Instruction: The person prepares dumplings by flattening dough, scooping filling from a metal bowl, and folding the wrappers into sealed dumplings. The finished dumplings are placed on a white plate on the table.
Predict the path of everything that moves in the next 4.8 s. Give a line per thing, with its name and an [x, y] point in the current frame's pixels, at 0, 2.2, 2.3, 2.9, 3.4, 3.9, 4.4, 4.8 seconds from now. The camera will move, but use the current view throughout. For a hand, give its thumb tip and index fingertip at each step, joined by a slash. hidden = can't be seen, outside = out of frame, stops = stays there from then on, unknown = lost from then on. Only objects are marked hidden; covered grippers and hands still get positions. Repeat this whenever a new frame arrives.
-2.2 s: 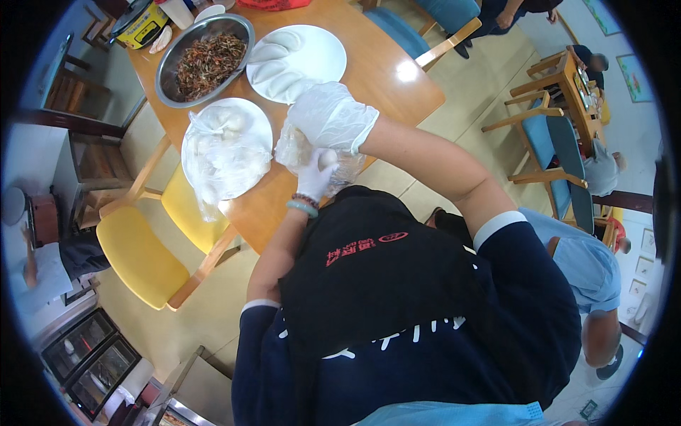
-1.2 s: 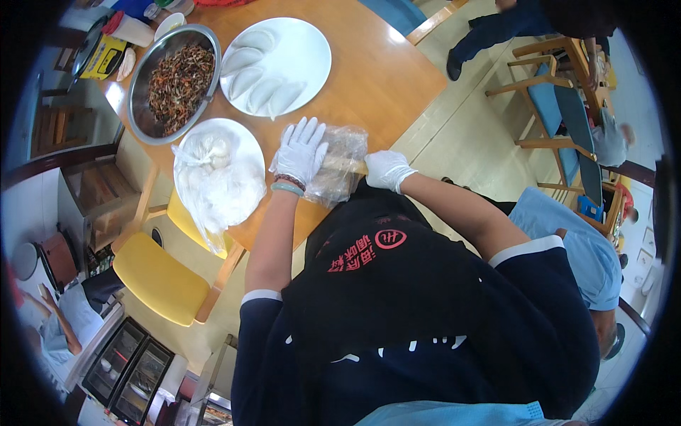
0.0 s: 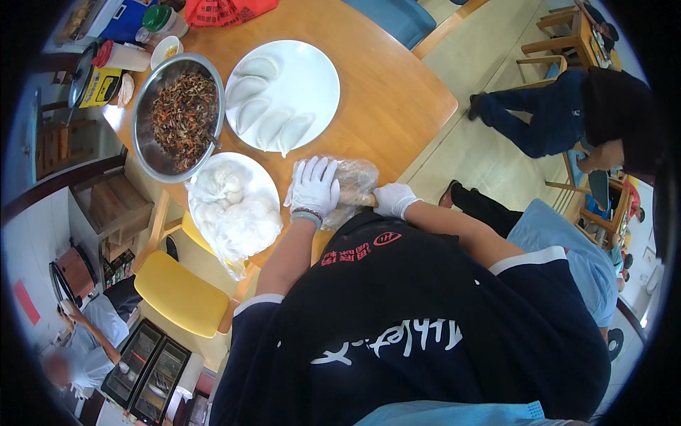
clear plastic sheet: [343, 190] [307, 234] [307, 235] [334, 195] [345, 188] stops
left hand: [335, 184]/[334, 162] [339, 187]/[329, 172] [337, 187]/[329, 174] [302, 206]/[295, 196] [336, 178]/[330, 160] [339, 186]/[331, 165] [339, 181]/[332, 162] [335, 173]/[329, 156]
right hand: [374, 209]/[380, 201] [278, 225]/[275, 206] [277, 225]/[275, 206] [387, 205]/[383, 190] [378, 206]/[382, 201] [379, 206]/[382, 203] [380, 208]/[383, 202] [380, 198]/[382, 192]

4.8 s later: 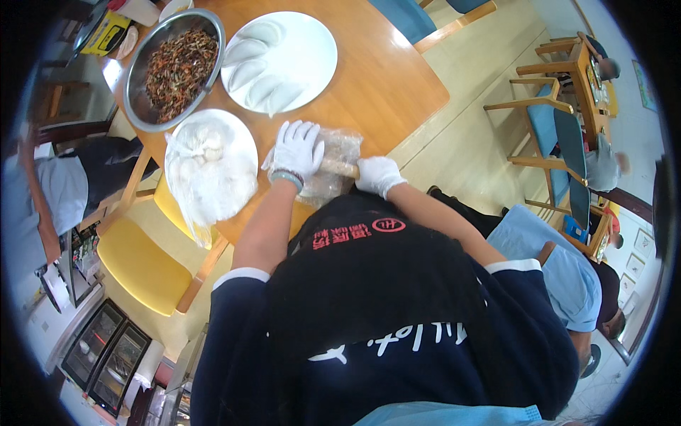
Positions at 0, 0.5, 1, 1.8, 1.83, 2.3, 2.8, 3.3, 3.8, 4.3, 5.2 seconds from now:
wooden rolling pin: [335, 166] hidden hidden [320, 165] [328, 166] [339, 170] [342, 175] [347, 175] [346, 170] [349, 176] [341, 164]
clear plastic sheet: [326, 162] [292, 176] [280, 190] [308, 163] [310, 165] [331, 162] [334, 161] [334, 161] [331, 155] [336, 162] [329, 160]
left hand: [319, 144]/[316, 127] [307, 201]/[306, 191] [315, 148]/[311, 131] [284, 186]/[279, 177] [283, 185]/[277, 175] [324, 150]/[317, 130] [327, 154]/[322, 134] [327, 153]/[323, 134] [324, 150]/[320, 132] [325, 152]/[322, 133] [321, 147]/[317, 126]
right hand: [361, 177]/[364, 173] [306, 173]/[298, 162] [258, 167]/[256, 158] [357, 179]/[351, 169] [367, 180]/[363, 170] [362, 181]/[365, 175] [366, 187]/[371, 180] [367, 189]/[373, 180] [365, 183]/[373, 175] [372, 186]/[376, 183] [364, 179]/[373, 169]

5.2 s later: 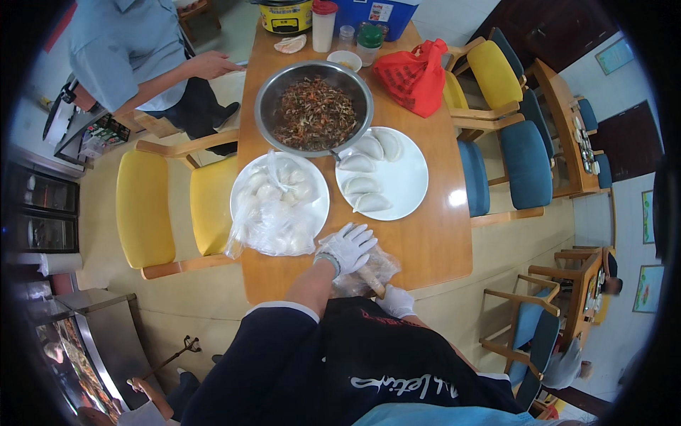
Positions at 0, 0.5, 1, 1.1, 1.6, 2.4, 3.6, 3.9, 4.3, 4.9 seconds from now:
clear plastic sheet: [362, 268] [363, 272] [363, 268] [364, 268] [364, 270] [363, 271] [363, 267] [363, 266] [337, 263] [341, 271]
flat white dough wrapper: hidden hidden hidden hidden hidden hidden hidden hidden [349, 274] [362, 283]
left hand: [366, 256]/[373, 239] [362, 262]/[371, 244] [362, 260]/[372, 243] [362, 259]/[372, 242] [363, 260]/[372, 243] [362, 261]/[371, 244] [363, 257]/[371, 241] [350, 263]/[357, 248] [328, 284]/[333, 277] [362, 270]/[366, 262]
right hand: [375, 298]/[385, 294] [375, 306]/[376, 300] [375, 299]/[378, 297] [375, 298]/[380, 297] [377, 301]/[380, 299] [374, 303]/[378, 297] [374, 299]/[380, 292] [376, 296]/[388, 288] [362, 266]/[361, 255] [342, 236]/[341, 227]

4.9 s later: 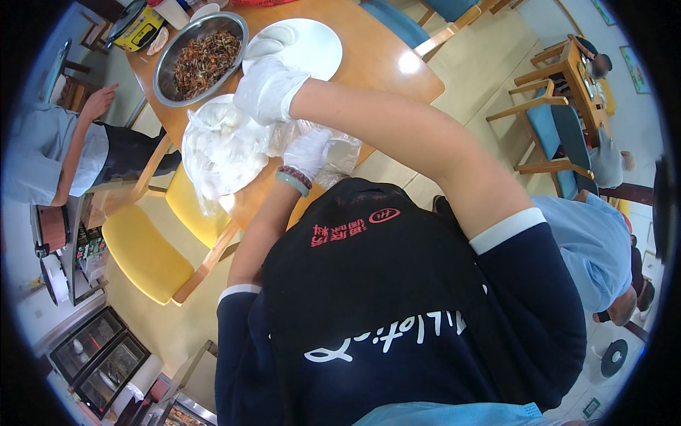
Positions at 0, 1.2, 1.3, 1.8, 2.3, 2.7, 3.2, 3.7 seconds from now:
wooden rolling pin: hidden [340, 150] [339, 152] [339, 143] [351, 143] [361, 144] [373, 144] [373, 144]
clear plastic sheet: [285, 136] [328, 146] [327, 146] [314, 138] [278, 133] [298, 122] [315, 135] [314, 151]
flat white dough wrapper: [338, 152] hidden hidden hidden [325, 145] [316, 156] [299, 177] [274, 147]
left hand: [328, 140]/[328, 132] [315, 137]/[307, 115] [314, 140]/[306, 119] [314, 177]/[309, 163] [313, 138]/[300, 131] [329, 181]/[326, 170] [298, 183]/[290, 174] [260, 162]/[256, 150]
right hand: [263, 108]/[261, 104] [375, 160]/[376, 157] [374, 161]/[375, 158] [371, 151]/[360, 136] [254, 119]/[249, 115] [329, 137]/[314, 128] [354, 141]/[334, 120] [292, 135]/[270, 128]

